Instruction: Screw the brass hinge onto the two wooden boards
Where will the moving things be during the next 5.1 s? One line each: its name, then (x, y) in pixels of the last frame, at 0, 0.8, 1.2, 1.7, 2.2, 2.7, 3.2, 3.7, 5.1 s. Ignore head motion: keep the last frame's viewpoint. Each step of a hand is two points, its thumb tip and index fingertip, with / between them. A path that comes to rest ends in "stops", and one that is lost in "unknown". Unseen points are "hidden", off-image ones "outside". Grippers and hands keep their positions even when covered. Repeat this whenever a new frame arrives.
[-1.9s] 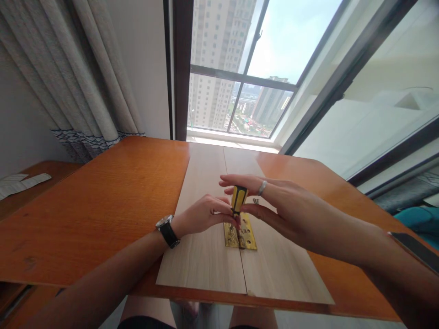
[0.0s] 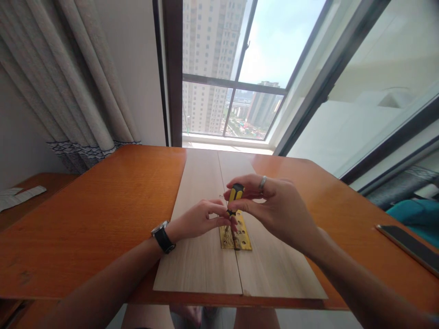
right hand: (227, 202)/(226, 191) (233, 208)/(217, 196) (237, 204)/(219, 178) (237, 210)/(216, 193) (237, 209)/(221, 194) (235, 203)/(219, 193) (233, 203)/(220, 193) (237, 197)/(224, 184) (232, 204)/(230, 194)

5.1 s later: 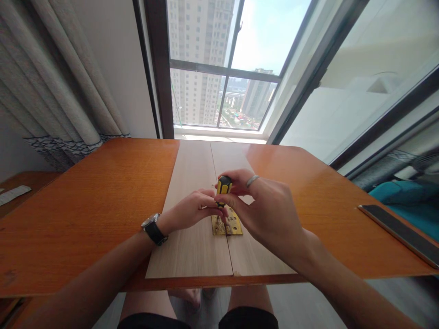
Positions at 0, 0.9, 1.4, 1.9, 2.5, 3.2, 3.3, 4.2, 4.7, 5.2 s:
yellow and black screwdriver: (222, 194) (297, 193) (262, 185) (256, 180) stops
small metal screw: hidden (217, 185) (213, 191) (216, 195) (215, 197) (216, 194) (218, 197) stops
left hand: (225, 213)/(226, 220) (215, 186)/(216, 188) (209, 189)/(211, 192) (212, 194)/(213, 198) (213, 193)/(214, 199) (214, 193)/(217, 198) (216, 196)/(218, 201) stops
right hand: (220, 193)/(218, 182) (324, 168)/(311, 167) (274, 162)/(264, 164) (266, 163)/(258, 163) (267, 165)/(262, 164) (265, 165)/(262, 166) stops

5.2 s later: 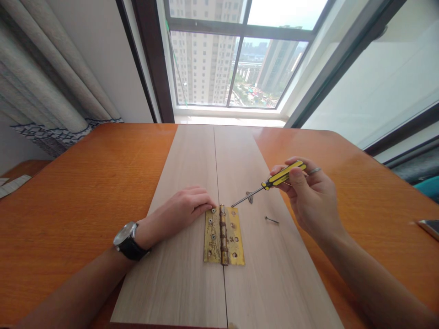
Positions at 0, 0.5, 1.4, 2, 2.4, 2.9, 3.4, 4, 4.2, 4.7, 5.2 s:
yellow and black screwdriver: (270, 184) (280, 184) (275, 199) (276, 197) (279, 201) (281, 202) (285, 200) (263, 255) (264, 252) (243, 268) (243, 282)
small metal screw: (214, 209) (213, 209) (212, 206) (214, 253) (214, 252) hidden hidden (212, 247) (212, 247) (211, 247) hidden
left hand: (212, 205)/(214, 213) (210, 204)/(213, 212) (210, 204)/(214, 207) (210, 249)/(209, 253) (214, 251)/(212, 254) (212, 256)/(217, 263) (209, 247)/(214, 244) (208, 250)/(211, 255) (209, 251)/(211, 254) (209, 250)/(212, 252) (214, 261)/(217, 244)
right hand: (292, 166)/(287, 165) (304, 165)/(298, 163) (298, 192)/(301, 179) (300, 188)/(300, 179) (297, 192)/(300, 184) (292, 195)/(300, 185) (296, 191)/(305, 181) (287, 240)/(290, 224) (288, 240)/(291, 225) (248, 267)/(249, 252) (196, 275)/(249, 274)

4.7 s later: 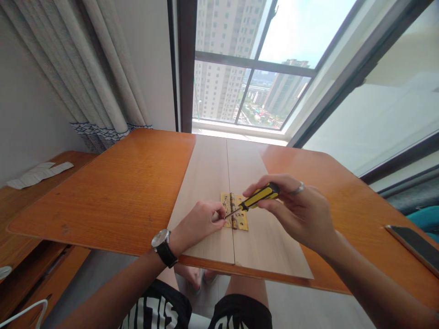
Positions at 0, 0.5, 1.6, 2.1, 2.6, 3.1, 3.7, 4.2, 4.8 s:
yellow and black screwdriver: (251, 201) (252, 199) (240, 189) (236, 202) (239, 193) (250, 203) (242, 193) stops
left hand: (223, 222)/(225, 222) (228, 224)/(231, 213) (239, 205)/(235, 215) (248, 212)/(241, 213) (240, 204)/(244, 206) (254, 211)/(251, 215) (246, 202)/(248, 206) stops
right hand: (254, 202)/(255, 193) (232, 195)/(254, 200) (227, 194)/(234, 181) (228, 191)/(230, 190) (241, 193)/(247, 191) (257, 206)/(241, 208) (250, 197)/(238, 200) (241, 191)/(241, 186) (234, 190)/(240, 185)

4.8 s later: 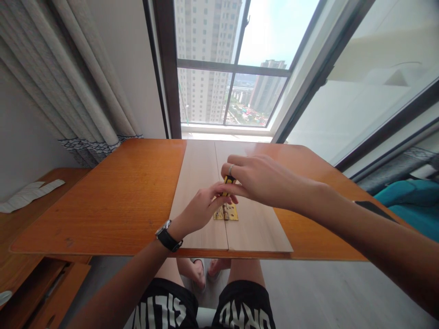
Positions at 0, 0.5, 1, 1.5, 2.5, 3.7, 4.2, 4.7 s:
left hand: (231, 195)/(234, 200) (231, 202)/(224, 186) (233, 208)/(231, 186) (235, 212)/(234, 188) (235, 210)/(234, 190) (233, 207)/(230, 187) (228, 195)/(230, 192) (235, 201)/(232, 193)
right hand: (220, 186)/(225, 181) (219, 194)/(230, 187) (222, 186)/(231, 184) (220, 185)/(229, 183) (222, 189)/(228, 188) (223, 188)/(230, 187) (226, 188)/(227, 182) (221, 188)/(233, 186)

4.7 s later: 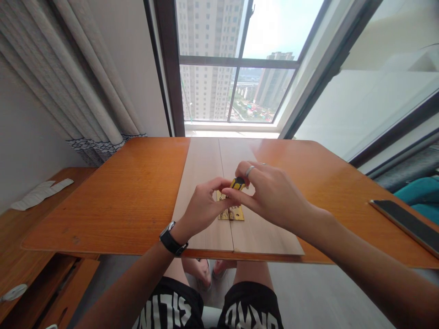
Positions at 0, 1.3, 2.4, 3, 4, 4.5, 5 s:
yellow and black screwdriver: (235, 188) (230, 190) (237, 189) (234, 188) (234, 187) (238, 184) (280, 185)
left hand: (241, 200)/(237, 191) (239, 200)/(233, 187) (242, 207)/(238, 192) (240, 200)/(240, 198) (238, 204)/(235, 198) (228, 188)/(235, 190) (241, 182)/(245, 180)
right hand: (225, 187)/(239, 184) (225, 193)/(218, 179) (227, 193)/(234, 185) (232, 189)/(231, 185) (225, 189)/(228, 179) (239, 182)/(238, 178) (272, 186)/(268, 186)

